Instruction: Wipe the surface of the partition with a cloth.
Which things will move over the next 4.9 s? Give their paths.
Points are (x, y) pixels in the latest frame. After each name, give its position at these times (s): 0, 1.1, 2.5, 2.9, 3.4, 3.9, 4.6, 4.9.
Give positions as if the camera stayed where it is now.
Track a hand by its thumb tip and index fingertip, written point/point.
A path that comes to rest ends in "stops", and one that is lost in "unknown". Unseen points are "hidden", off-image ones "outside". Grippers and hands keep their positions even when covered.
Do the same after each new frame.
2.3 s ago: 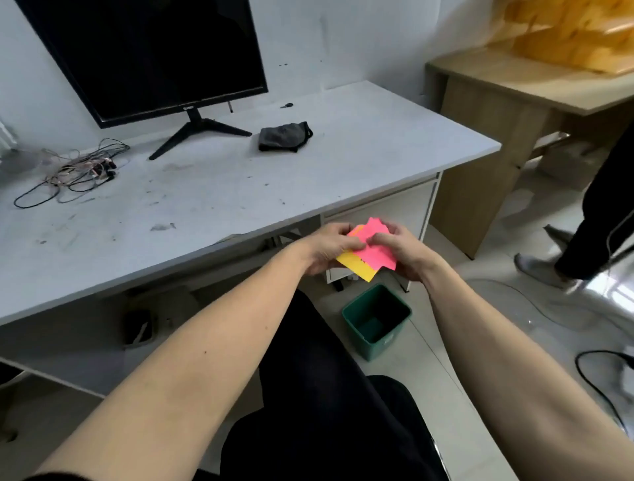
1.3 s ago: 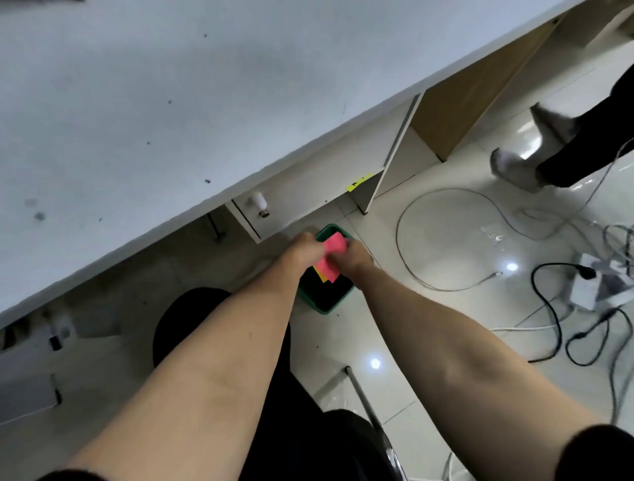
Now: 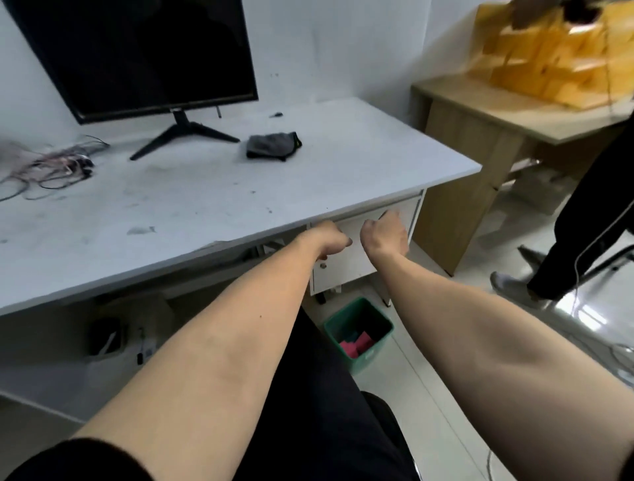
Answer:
yellow and dark grey cloth: (272, 146) (256, 127) outside outside outside outside outside outside
left hand: (349, 239)/(340, 242) (219, 129)/(225, 134) outside outside outside outside outside outside
right hand: (377, 220)/(384, 220) (243, 133)/(237, 134) outside outside outside outside outside outside

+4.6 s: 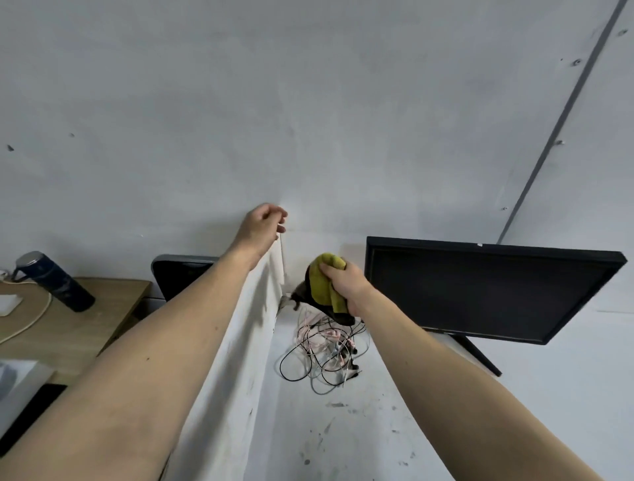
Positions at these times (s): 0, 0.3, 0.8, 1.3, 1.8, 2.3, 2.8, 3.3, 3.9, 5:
yellow and dark grey cloth: (325, 288) (305, 276) (281, 255) (276, 245) (276, 246) (278, 245) (278, 259) (282, 273) (271, 247) (271, 269)
left hand: (278, 215)/(286, 217) (269, 208)/(265, 209) (271, 220)/(268, 220) (267, 221)/(269, 221) (267, 221)/(269, 220) (267, 221)/(269, 221) (263, 221)/(265, 221) (268, 222)/(271, 222) (262, 225)/(260, 235) (264, 231)/(261, 236)
right hand: (319, 263)/(321, 264) (306, 266)/(305, 262) (278, 236)/(279, 237) (269, 246)/(279, 231) (272, 247)/(280, 235) (274, 245)/(283, 231) (274, 252)/(281, 243) (281, 262)/(285, 259) (267, 252)/(273, 236) (266, 270)/(269, 257)

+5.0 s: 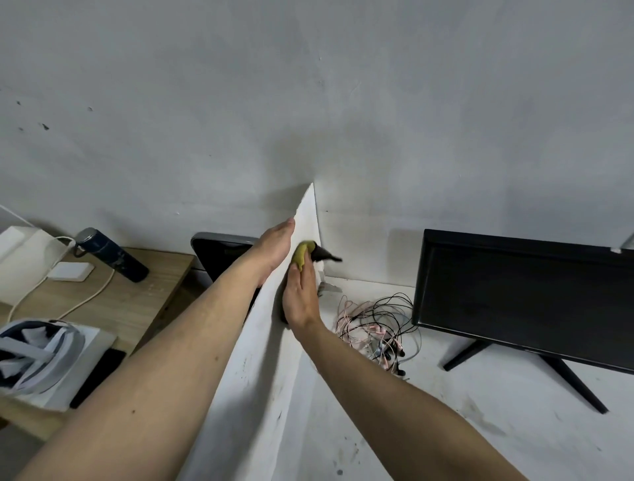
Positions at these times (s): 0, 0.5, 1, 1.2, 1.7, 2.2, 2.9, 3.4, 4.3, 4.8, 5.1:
yellow and dark grey cloth: (301, 262) (301, 268) (296, 282) (299, 286) (296, 290) (297, 303) (294, 276) (309, 308) (278, 346) (278, 347) (258, 359)
left hand: (292, 218)/(290, 222) (292, 219)/(291, 221) (292, 219)/(292, 221) (293, 219)/(291, 221) (293, 218)/(292, 221) (293, 218)/(291, 221) (294, 221)/(292, 220) (282, 223)/(279, 246) (278, 253)/(270, 258) (279, 252)/(272, 257) (283, 252)/(276, 257)
right hand: (294, 265)/(301, 247) (295, 274)/(305, 253) (291, 279)/(301, 260) (294, 293)/(307, 272) (288, 301)/(301, 275) (289, 313)/(301, 287) (286, 293)/(299, 263) (304, 316)/(310, 292) (270, 365)/(284, 329) (269, 364)/(286, 328) (252, 385)/(264, 343)

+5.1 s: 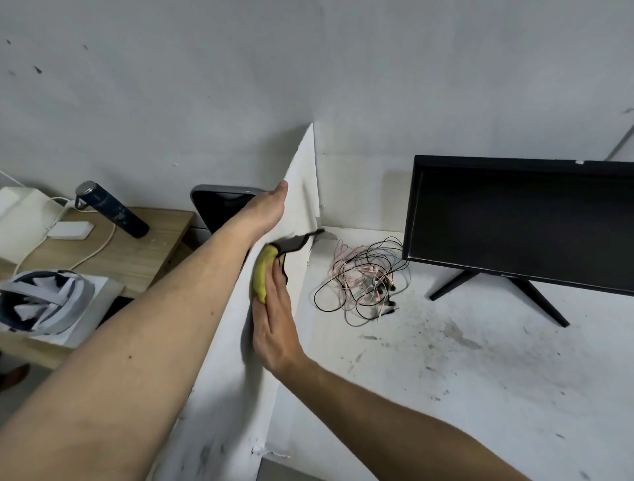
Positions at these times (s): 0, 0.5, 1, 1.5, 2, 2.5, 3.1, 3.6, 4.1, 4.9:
yellow and dark grey cloth: (266, 273) (288, 281) (285, 291) (271, 288) (298, 293) (276, 297) (242, 328) (239, 360) (209, 404) (219, 419)
left hand: (285, 180)/(277, 191) (291, 182)/(283, 193) (290, 180)/(281, 197) (281, 189)/(268, 202) (278, 195)/(265, 212) (262, 219)/(265, 241) (246, 263)/(255, 260) (236, 278)/(249, 277) (242, 279)/(255, 274) (245, 279)/(260, 274)
right hand: (261, 295)/(270, 259) (283, 293)/(290, 267) (282, 307)/(283, 283) (274, 309)/(273, 282) (295, 307)/(295, 279) (275, 310)/(274, 280) (241, 355)/(245, 315) (236, 386)/(241, 343) (212, 442)/(215, 389) (220, 452)/(228, 400)

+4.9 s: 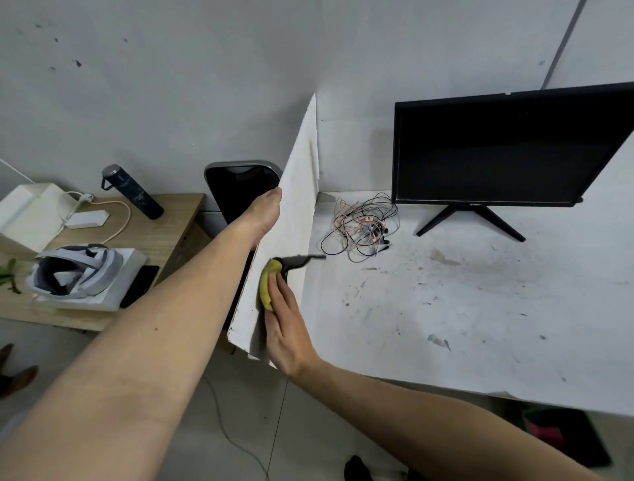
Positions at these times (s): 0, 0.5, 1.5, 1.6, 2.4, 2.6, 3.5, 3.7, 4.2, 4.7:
yellow and dark grey cloth: (269, 284) (280, 303) (275, 288) (265, 303) (295, 314) (297, 271) (311, 258) (308, 261) (297, 283) (252, 287)
left hand: (280, 188)/(286, 194) (278, 190)/(287, 195) (286, 186)/(291, 194) (285, 187)/(290, 194) (279, 188)/(286, 195) (279, 187)/(285, 196) (285, 186)/(282, 197) (282, 187)/(279, 198) (278, 191)/(271, 200) (270, 195)/(268, 204)
right hand: (272, 306)/(274, 271) (278, 322)/(283, 289) (273, 314)/(276, 278) (267, 335)/(267, 293) (300, 289)/(293, 282) (300, 257)/(292, 247) (320, 240)/(311, 226) (317, 242)/(303, 234) (302, 264)/(289, 252) (261, 313)/(253, 279)

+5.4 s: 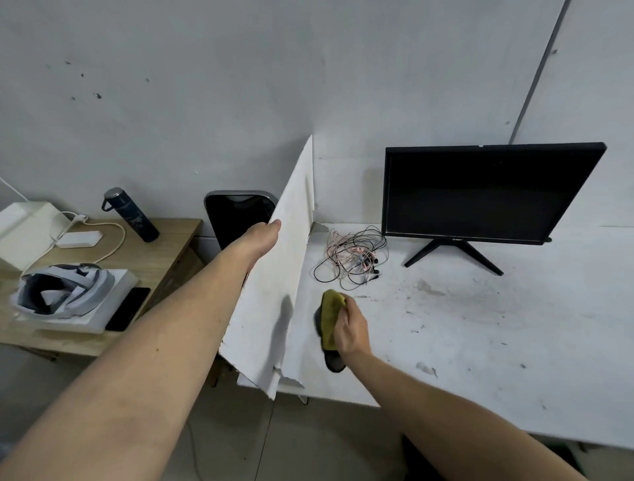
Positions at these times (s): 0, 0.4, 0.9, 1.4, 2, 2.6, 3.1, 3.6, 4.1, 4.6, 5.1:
yellow and dark grey cloth: (331, 327) (334, 314) (338, 273) (400, 228) (427, 237) (422, 236) (418, 229) (412, 233) (421, 225) (460, 244) (496, 283)
left hand: (278, 218)/(274, 230) (275, 218)/(274, 230) (278, 194)/(273, 204) (398, 240)/(395, 222) (433, 197)/(415, 215) (403, 201)/(402, 208) (395, 216)/(385, 207) (407, 234)/(399, 230) (410, 208)/(412, 218) (452, 230)/(455, 227) (486, 277)/(477, 264)
right hand: (344, 309)/(334, 298) (348, 292)/(339, 286) (348, 246)/(340, 242) (404, 211)/(397, 208) (417, 193)/(417, 222) (439, 230)/(431, 235) (458, 224)/(452, 217) (448, 230)/(451, 235) (434, 216)/(432, 215) (465, 236)/(463, 234) (510, 278)/(510, 263)

